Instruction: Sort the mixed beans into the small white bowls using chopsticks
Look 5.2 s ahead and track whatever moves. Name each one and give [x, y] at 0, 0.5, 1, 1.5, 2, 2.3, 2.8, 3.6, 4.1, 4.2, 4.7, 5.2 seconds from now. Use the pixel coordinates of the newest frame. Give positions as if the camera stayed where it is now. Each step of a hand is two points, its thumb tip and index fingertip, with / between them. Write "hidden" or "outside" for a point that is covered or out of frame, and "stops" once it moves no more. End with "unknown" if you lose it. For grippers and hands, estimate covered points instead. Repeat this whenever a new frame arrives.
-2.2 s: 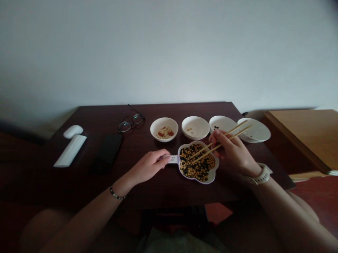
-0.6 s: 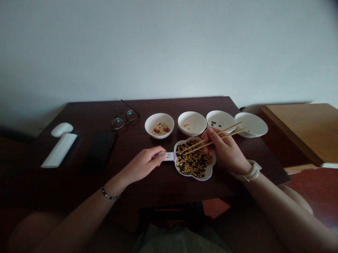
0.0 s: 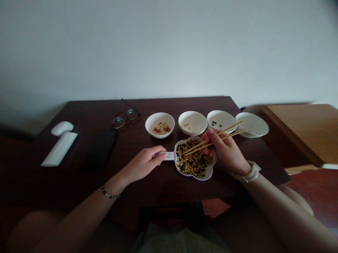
pair of wooden chopsticks: [212, 139] [213, 139] [214, 139] [220, 136] [220, 137] [221, 136] [220, 134] [195, 133] [194, 134] [194, 134] [194, 135] [274, 111]
flower-shaped purple dish with handle: [195, 159] [195, 159] [195, 159] [195, 158] [194, 159] [195, 159] [202, 158] [200, 160] stops
left hand: [168, 154]/[166, 160] [168, 154]/[167, 160] [168, 154]/[167, 160] [167, 154]/[166, 160] [162, 149]/[164, 156] [157, 149]/[162, 149] [172, 166]/[174, 166] [177, 178]/[177, 172] [177, 178]/[176, 173] [177, 178]/[176, 173] [176, 178]/[175, 174] [171, 164]/[172, 165]
right hand: [207, 129]/[206, 143] [210, 128]/[207, 141] [210, 128]/[206, 141] [220, 122]/[218, 136] [217, 124]/[215, 138] [219, 123]/[216, 136] [218, 123]/[214, 136] [185, 125]/[188, 139] [183, 127]/[187, 140] [183, 127]/[187, 140] [183, 127]/[186, 141] [264, 97]/[261, 112]

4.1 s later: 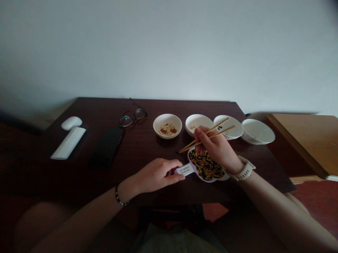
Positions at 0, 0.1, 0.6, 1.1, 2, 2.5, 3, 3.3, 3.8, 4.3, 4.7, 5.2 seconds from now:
pair of wooden chopsticks: [205, 137] [206, 137] [205, 137] [287, 120] [233, 143] [232, 142] [236, 140] [234, 141] [231, 142] [229, 142] [240, 135] [235, 136]
left hand: [185, 178]/[183, 173] [185, 179]/[183, 174] [184, 179]/[183, 175] [180, 165]/[179, 166] [177, 157]/[179, 157] stops
right hand: [195, 129]/[197, 142] [195, 129]/[197, 142] [195, 129]/[196, 143] [278, 105]/[273, 119] [227, 131]/[224, 145] [225, 132]/[222, 145] [230, 130]/[225, 143] [229, 130]/[225, 143] [224, 131]/[221, 145] [225, 131]/[221, 144] [240, 121]/[236, 135] [233, 122]/[230, 136]

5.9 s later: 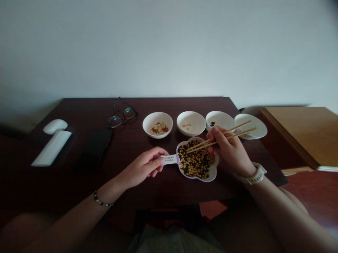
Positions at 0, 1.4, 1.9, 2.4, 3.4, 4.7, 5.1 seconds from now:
pair of wooden chopsticks: [220, 138] [325, 121] [335, 121] [287, 135] outside [230, 145] [230, 145]
flower-shaped purple dish with handle: [197, 160] [199, 158] [198, 158] [197, 160] [189, 163] stops
white bowl with green mung beans: [251, 126] [251, 126] [251, 126] [252, 128] [225, 150] stops
left hand: [166, 159]/[169, 159] [168, 157]/[169, 158] [168, 158]/[170, 157] [167, 160]/[170, 160] [164, 160]/[163, 164] [163, 159]/[160, 166] [163, 159]/[160, 166]
right hand: [213, 128]/[211, 142] [326, 108]/[312, 117] outside [262, 132]/[265, 129] [320, 112]/[283, 122] [225, 133]/[218, 147] [225, 132]/[221, 147]

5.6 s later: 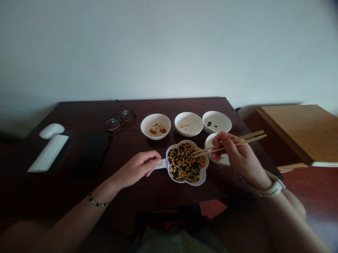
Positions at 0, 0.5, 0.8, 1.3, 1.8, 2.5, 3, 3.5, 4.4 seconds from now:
pair of wooden chopsticks: [227, 145] [235, 142] [227, 144] [222, 144] [219, 144] [218, 144] [237, 128] [228, 138] [231, 135]
right hand: [220, 134]/[217, 148] [232, 129]/[226, 145] [221, 131]/[217, 146] [215, 133]/[210, 147] [211, 135]/[208, 148] [210, 135]/[208, 148] [235, 114]/[228, 130] [224, 125]/[219, 139] [230, 121]/[227, 137]

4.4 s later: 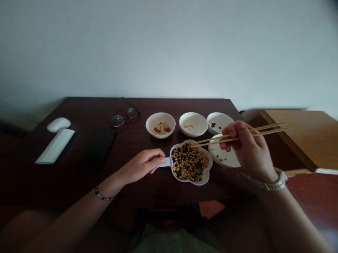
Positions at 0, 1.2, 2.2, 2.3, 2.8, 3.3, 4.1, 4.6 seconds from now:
pair of wooden chopsticks: [238, 136] [252, 127] [246, 128] [247, 128] [247, 128] [248, 128] [232, 123] [231, 123]
white bowl with yellow soybeans: [193, 124] [193, 124] [193, 124] [193, 124] [193, 124] [195, 124] [189, 116] [189, 116]
left hand: [166, 158]/[163, 166] [167, 157]/[164, 164] [162, 143]/[162, 141] [161, 141]/[160, 142] [168, 163]/[171, 160] [200, 143]/[200, 115] [197, 126]/[194, 105] [195, 127]/[193, 107]
right hand: [238, 121]/[233, 137] [247, 115]/[237, 128] [242, 117]/[233, 129] [242, 117]/[233, 129] [243, 117]/[233, 129] [244, 117]/[234, 129] [227, 114]/[223, 126] [225, 114]/[222, 125]

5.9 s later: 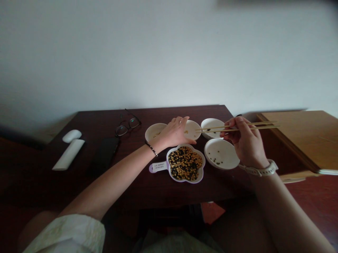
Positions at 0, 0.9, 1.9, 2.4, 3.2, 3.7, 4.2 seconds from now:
pair of wooden chopsticks: [239, 127] [220, 141] [219, 138] [210, 142] [211, 143] [210, 143] [217, 139]
left hand: [195, 143]/[191, 118] [162, 146]/[156, 124] [151, 147]/[148, 141] [163, 165]/[163, 166] stops
right hand: [236, 116]/[233, 127] [213, 131]/[211, 142] [214, 127]/[214, 139] [204, 133]/[203, 144] [204, 134]/[203, 145] [203, 135]/[202, 145] [213, 130]/[214, 142]

